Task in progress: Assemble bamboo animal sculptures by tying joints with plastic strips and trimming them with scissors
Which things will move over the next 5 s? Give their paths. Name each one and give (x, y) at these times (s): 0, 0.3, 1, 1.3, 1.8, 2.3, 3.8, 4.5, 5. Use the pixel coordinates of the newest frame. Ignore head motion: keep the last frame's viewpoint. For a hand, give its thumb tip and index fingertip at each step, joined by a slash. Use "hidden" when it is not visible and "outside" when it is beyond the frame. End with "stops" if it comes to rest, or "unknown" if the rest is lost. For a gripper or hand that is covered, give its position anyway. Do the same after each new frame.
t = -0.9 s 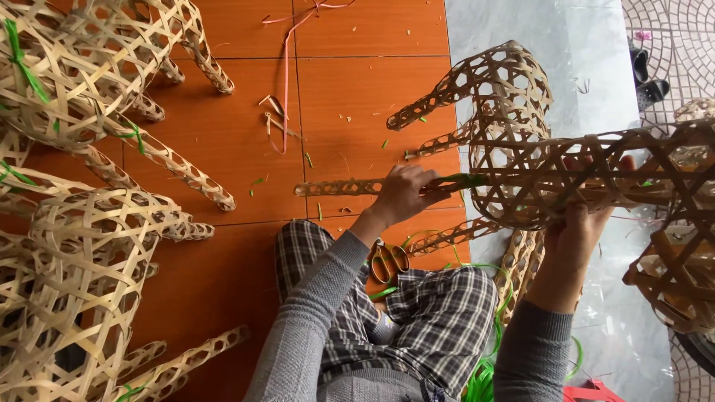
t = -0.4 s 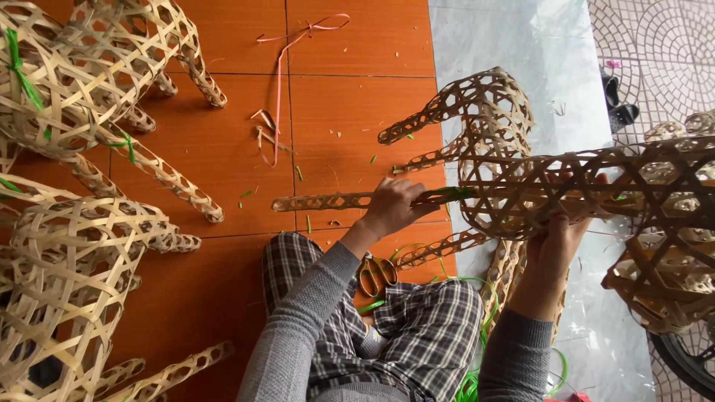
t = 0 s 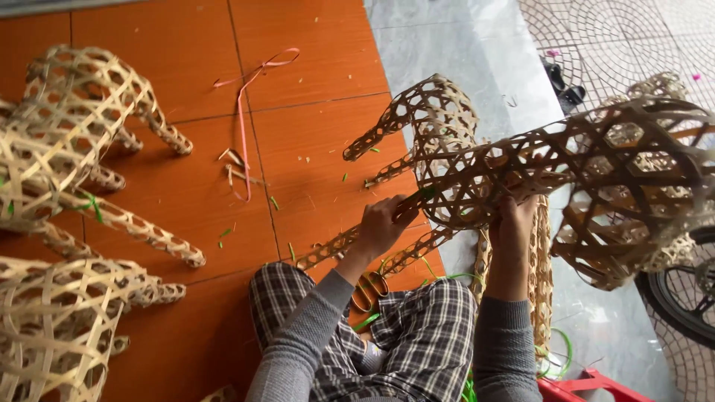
woven bamboo animal sculpture: (503, 176) (516, 178) (475, 159) (481, 158) (451, 144) (417, 148) (427, 154) (435, 162) (443, 166)
left hand: (420, 212)/(410, 207) (430, 212)/(421, 209) (396, 204)/(395, 204) (407, 200)/(406, 194) (388, 166)/(392, 184) (364, 171)/(363, 191) (377, 181)/(373, 202) (383, 192)/(379, 215) (387, 193)/(381, 218)
right hand: (493, 192)/(523, 165) (500, 190)/(533, 157) (427, 168)/(459, 145) (435, 182)/(462, 155) (469, 169)/(495, 134) (505, 181)/(538, 142) (482, 274)/(463, 284) (428, 237)/(430, 221) (433, 241)/(436, 232)

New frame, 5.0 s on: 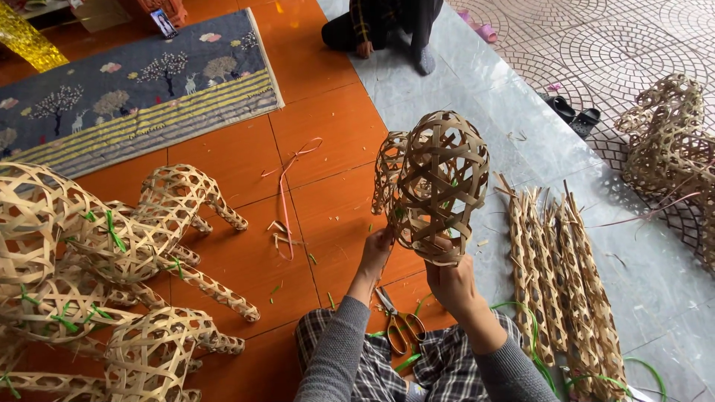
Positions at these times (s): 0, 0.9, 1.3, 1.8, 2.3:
woven bamboo animal sculpture: (428, 190) (383, 168) (357, 177) (358, 174) (372, 175)
scissors with yellow-brown handles: (398, 319) (398, 319) (397, 319) (401, 317) (425, 300)
left hand: (391, 224)/(392, 246) (352, 218)/(358, 229) (336, 228)/(338, 243) (336, 226)/(343, 237) (344, 232)/(350, 239)
right hand: (428, 252)/(428, 242) (408, 304)/(405, 307) (397, 349)/(400, 328) (405, 339)/(405, 316) (417, 320)/(413, 301)

